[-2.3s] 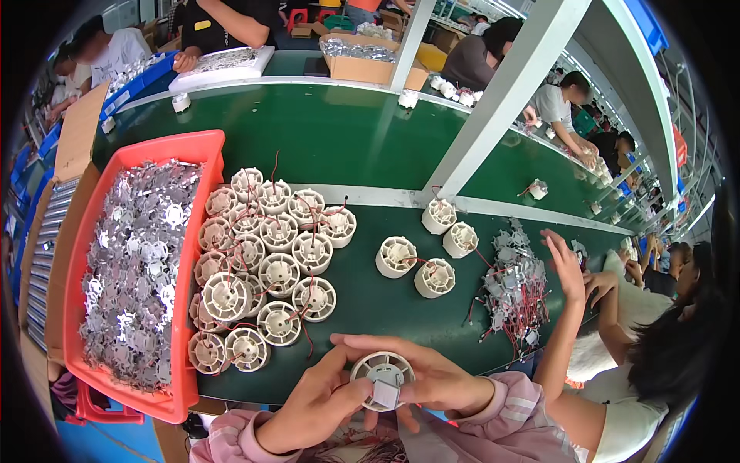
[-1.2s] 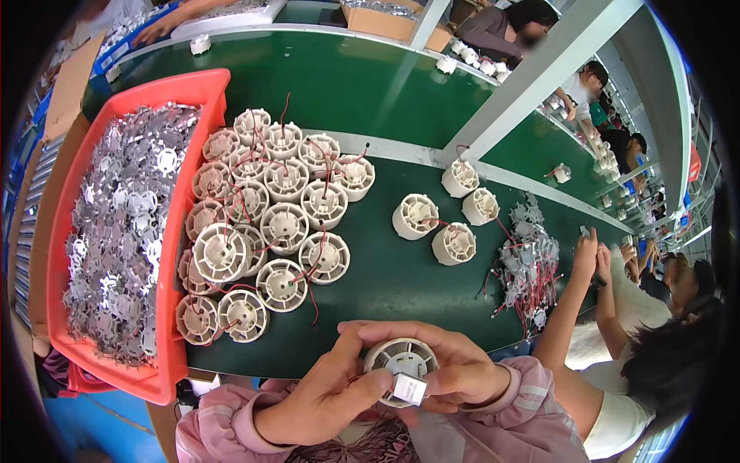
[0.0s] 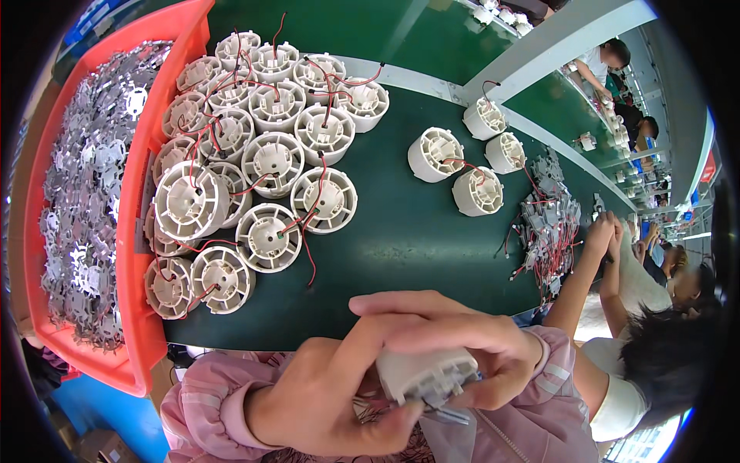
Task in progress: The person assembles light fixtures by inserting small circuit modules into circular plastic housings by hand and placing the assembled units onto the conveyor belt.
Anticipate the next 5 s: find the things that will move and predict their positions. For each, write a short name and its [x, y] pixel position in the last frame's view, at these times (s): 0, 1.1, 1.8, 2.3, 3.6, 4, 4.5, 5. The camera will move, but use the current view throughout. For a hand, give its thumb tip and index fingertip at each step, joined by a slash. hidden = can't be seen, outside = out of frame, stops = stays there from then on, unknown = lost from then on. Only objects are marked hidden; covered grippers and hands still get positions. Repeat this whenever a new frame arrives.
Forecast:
white round plastic housing: [425, 373] [413, 402] [428, 359] [445, 362] [416, 388] [402, 325] [419, 19] [453, 49]
small silver circuit module: [445, 411] [439, 429] [479, 364] [484, 363] [433, 416] [410, 356] [421, 6] [458, 42]
left hand: [402, 393]/[404, 325] [401, 422]/[401, 331] [357, 421]/[341, 414] [289, 402]/[318, 451] [392, 420]/[394, 339] [381, 338]/[383, 293] [381, 313]/[390, 277] [375, 308]/[383, 275]
right hand: [472, 407]/[381, 326] [435, 417]/[407, 388] [419, 396]/[412, 317] [428, 397]/[427, 320] [452, 428]/[396, 330] [420, 365]/[399, 285] [405, 16]/outside [455, 121]/[429, 85]

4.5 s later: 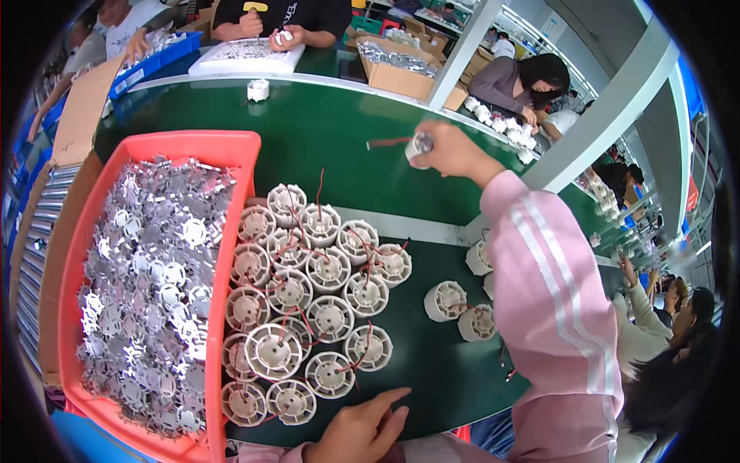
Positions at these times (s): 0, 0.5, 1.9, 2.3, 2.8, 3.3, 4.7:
white round plastic housing: [420, 149] [448, 172] stops
small silver circuit module: [423, 144] [453, 171] [453, 171] [453, 171] [453, 171] hidden hidden
white round plastic housing: [478, 323] [478, 323] [423, 391] [425, 396] [434, 391] stops
small silver circuit module: hidden hidden hidden hidden hidden [540, 322] [447, 450]
left hand: [403, 416]/[409, 391] [398, 414]/[403, 390] [412, 412]/[415, 394] [400, 412]/[399, 403] [396, 420]/[400, 401] [398, 420]/[406, 402] [432, 459]/[424, 462]
right hand: [412, 164]/[416, 137] [454, 269]/[433, 236] [430, 409]/[422, 364] [418, 417]/[424, 373] [470, 394]/[481, 366] [537, 328]/[544, 315] outside/[442, 435]

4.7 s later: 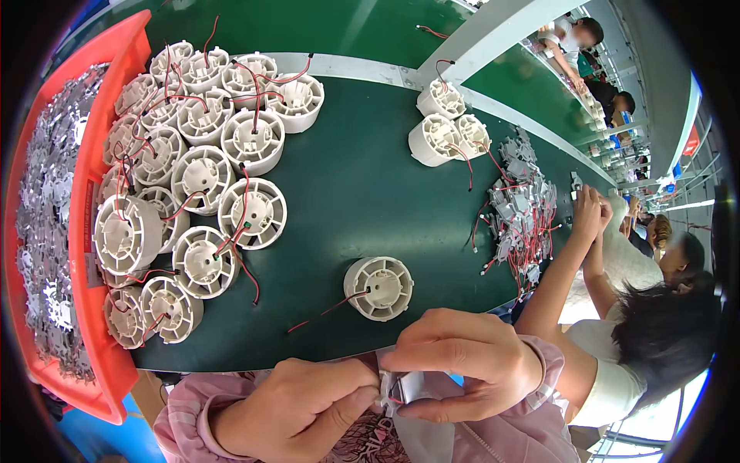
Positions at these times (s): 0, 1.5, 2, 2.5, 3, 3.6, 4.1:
small silver circuit module: [395, 388] [399, 299] [401, 303] [404, 304] [404, 303] [411, 299] [402, 312]
left hand: [372, 402]/[363, 402] [384, 333]/[372, 264] [383, 333]/[372, 263] [386, 335]/[375, 266] [388, 337]/[377, 264] [383, 338]/[376, 266] [387, 336]/[374, 270]
right hand: [405, 410]/[384, 365] [408, 329]/[393, 278] [405, 328]/[391, 279] [410, 326]/[396, 280] [412, 318]/[393, 276] [416, 323]/[402, 275] [413, 339]/[396, 286]

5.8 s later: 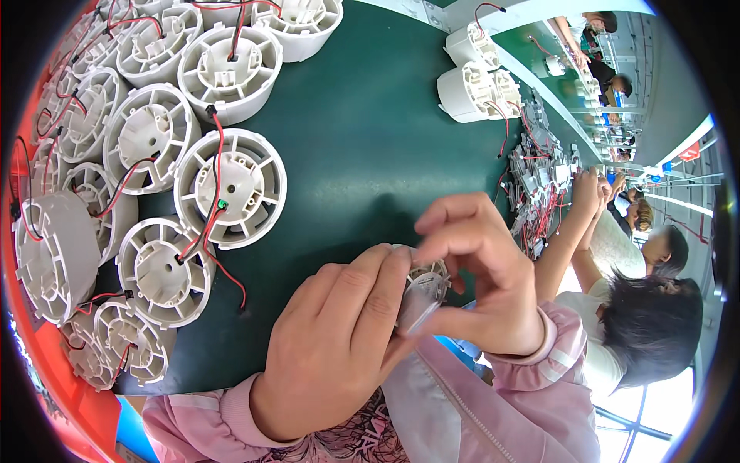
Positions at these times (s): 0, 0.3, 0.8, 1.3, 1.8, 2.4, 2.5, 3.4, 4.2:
white round plastic housing: [421, 289] [418, 288] [408, 280] [402, 272] [397, 275] [402, 263] [412, 293] [440, 386] [426, 387]
small silver circuit module: [419, 310] [428, 312] [420, 288] [412, 277] [413, 284] [415, 261] [439, 289] [469, 392] [438, 385]
left hand: [404, 319]/[407, 249] [399, 325]/[401, 256] [394, 313]/[395, 251] [384, 287]/[382, 234] [381, 284]/[378, 239] [373, 272]/[372, 235] [368, 299]/[364, 281] [431, 417]/[412, 332] [413, 411]/[411, 341]
right hand: [414, 320]/[408, 256] [424, 308]/[404, 247] [417, 284]/[383, 239] [429, 286]/[387, 212] [423, 289]/[380, 215] [389, 326]/[396, 209] [403, 342]/[411, 223] [427, 417]/[436, 369] [466, 398]/[337, 308]

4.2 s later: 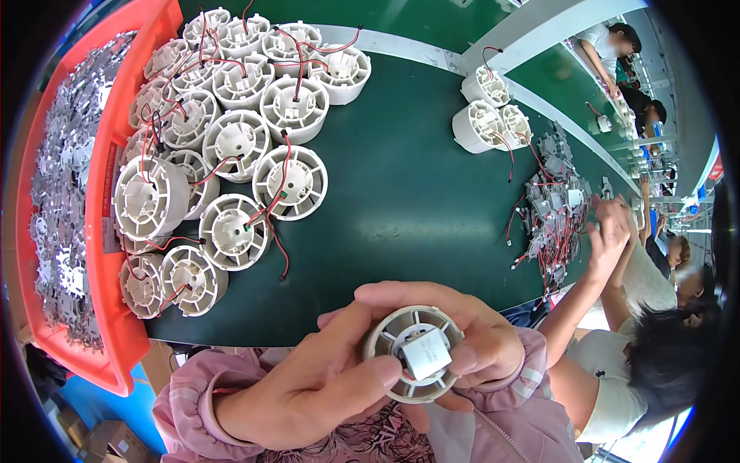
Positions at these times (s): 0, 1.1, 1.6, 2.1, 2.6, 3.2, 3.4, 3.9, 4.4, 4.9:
white round plastic housing: [414, 353] [405, 346] [413, 330] [408, 388] [403, 397] [388, 361] [385, 354] [372, 360] [378, 315] [427, 321]
small silver circuit module: [424, 353] [434, 347] [437, 353] [422, 417] [405, 408] [385, 396] [392, 391] [375, 396] [382, 335] [447, 312]
left hand: [394, 362]/[411, 321] [379, 341]/[373, 295] [369, 366]/[358, 278] [386, 413]/[391, 327] [374, 421]/[384, 342] [357, 407]/[365, 290] [364, 409]/[380, 282] [360, 413]/[365, 299] [370, 304]/[362, 262] [366, 326]/[364, 341]
right hand: [444, 361]/[354, 282] [397, 390]/[387, 291] [405, 363]/[413, 317] [429, 410]/[401, 331] [433, 414]/[388, 343] [422, 409]/[375, 299] [420, 397]/[373, 293] [397, 391]/[367, 293] [387, 361]/[375, 247] [397, 364]/[404, 272]

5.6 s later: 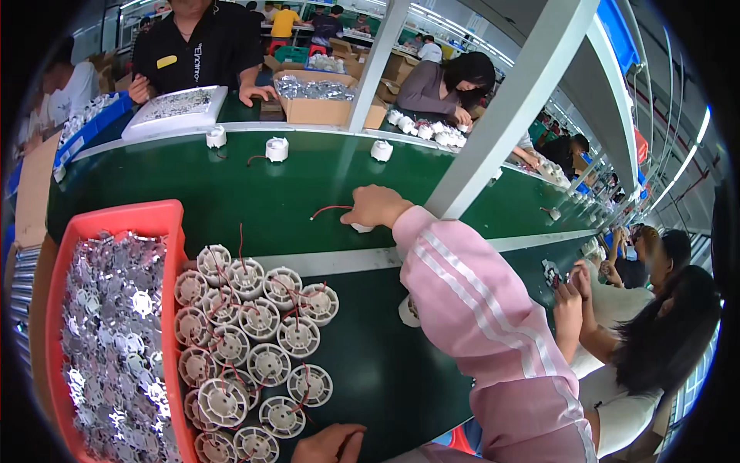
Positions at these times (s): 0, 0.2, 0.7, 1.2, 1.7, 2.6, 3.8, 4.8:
white round plastic housing: [362, 223] [381, 216] stops
small silver circuit module: [381, 243] [372, 212] stops
white round plastic housing: [382, 150] [382, 150] [396, 162] [313, 191] [348, 462] [372, 430] [390, 422] [401, 416]
white round plastic housing: [276, 149] [276, 149] [276, 149] [288, 168] [307, 219] [365, 350] stops
left hand: [356, 436]/[360, 425] [344, 433]/[347, 421] [360, 447]/[362, 436] [357, 439]/[363, 427] outside/[392, 431] [373, 450]/[363, 411] [363, 442]/[356, 447] [380, 459]/[386, 442]
right hand: [343, 213]/[351, 196] [323, 149]/[338, 129] [375, 154]/[383, 147] [288, 184]/[285, 163] outside/[315, 455] [418, 386]/[414, 363] [397, 435]/[388, 405] [514, 315]/[515, 302]

